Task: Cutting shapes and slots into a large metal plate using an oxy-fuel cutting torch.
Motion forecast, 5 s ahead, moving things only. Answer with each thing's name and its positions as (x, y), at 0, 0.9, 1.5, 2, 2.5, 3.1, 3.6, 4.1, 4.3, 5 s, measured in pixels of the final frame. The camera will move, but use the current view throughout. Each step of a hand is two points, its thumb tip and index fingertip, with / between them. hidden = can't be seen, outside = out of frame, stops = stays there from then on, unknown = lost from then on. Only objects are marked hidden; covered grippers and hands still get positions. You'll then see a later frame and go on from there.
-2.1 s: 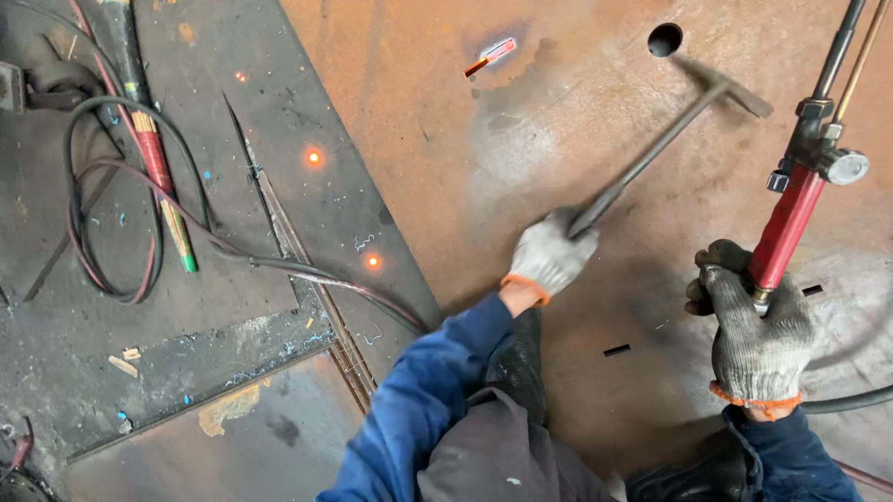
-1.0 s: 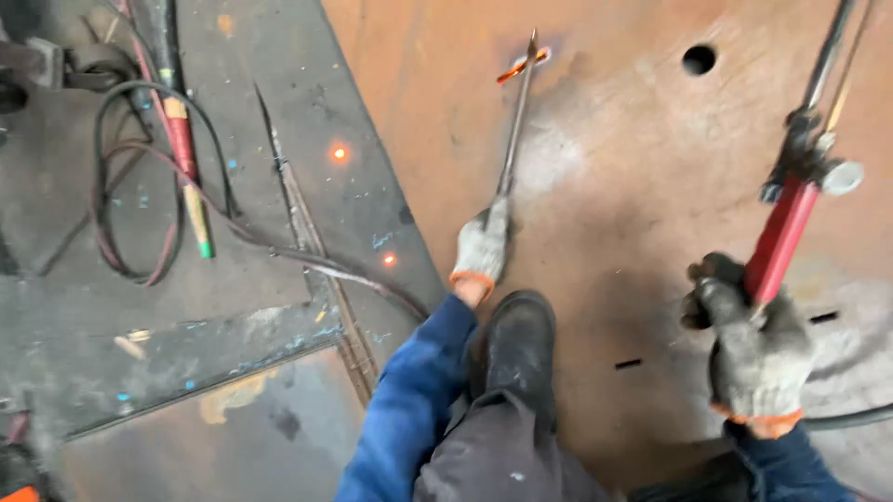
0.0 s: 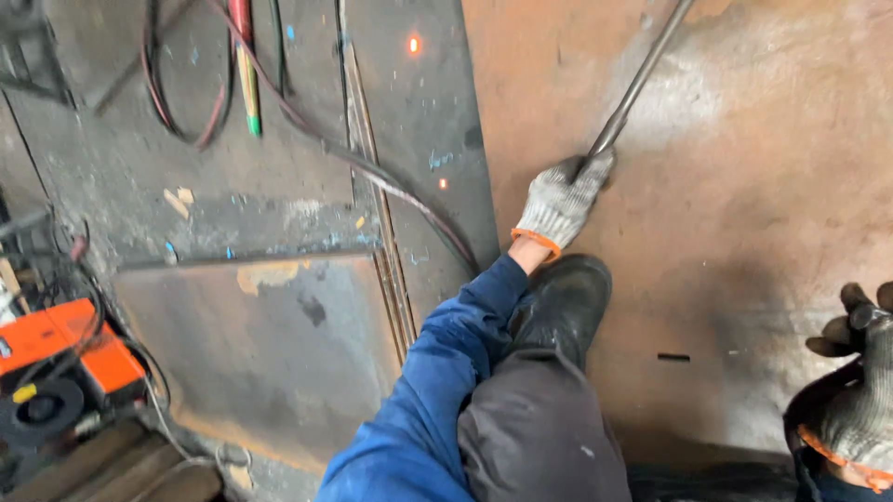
metal chipping hammer: (639, 81) outside (892, 53) outside outside outside outside stops
left hand: (607, 157)/(597, 174) (558, 58)/(552, 54) (759, 138)/(734, 132) (812, 208)/(796, 192) (856, 288)/(822, 279) outside outside outside outside outside
right hand: (865, 320)/(879, 298) outside unknown

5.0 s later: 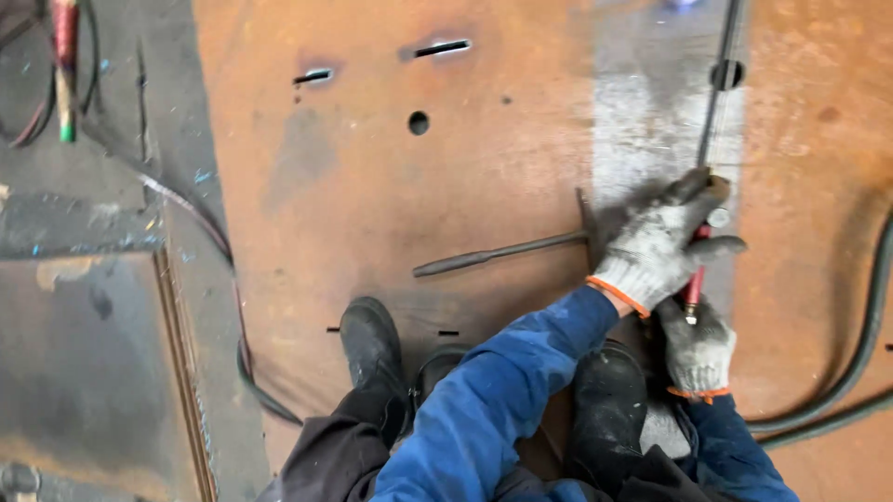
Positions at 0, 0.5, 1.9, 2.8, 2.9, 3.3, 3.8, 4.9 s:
left hand: (738, 254)/(722, 193) (725, 240)/(731, 201) (725, 239)/(724, 199) (725, 240)/(723, 200) (725, 240)/(724, 200) (731, 236)/(728, 190) (725, 236)/(727, 202) (719, 240)/(733, 222)
right hand: (669, 304)/(681, 307) (662, 310)/(670, 309) (659, 308)/(663, 314) (656, 316)/(662, 309) (657, 312)/(662, 313) (656, 315)/(660, 309) (659, 304)/(670, 308) (659, 307)/(671, 312)

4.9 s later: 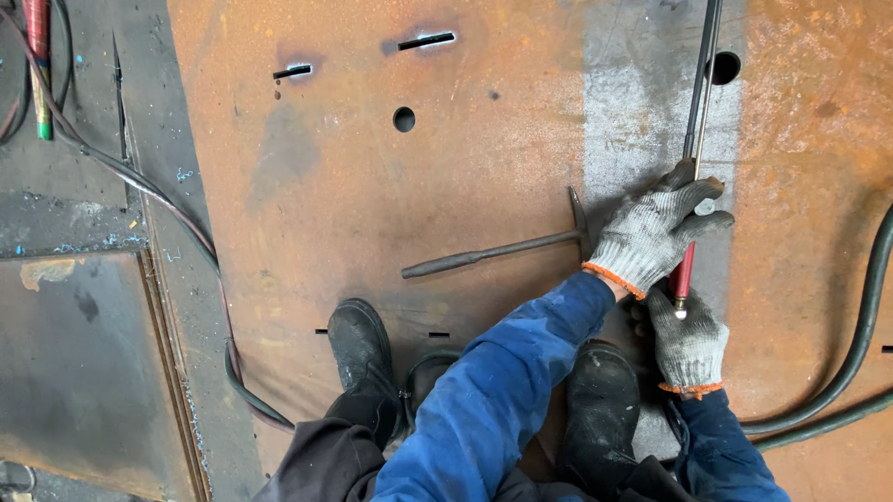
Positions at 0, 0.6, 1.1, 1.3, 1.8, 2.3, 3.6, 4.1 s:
left hand: (711, 224)/(725, 205) (718, 221)/(715, 198) (717, 218)/(715, 194) (716, 219)/(714, 195) (718, 222)/(713, 196) (720, 226)/(709, 194) stops

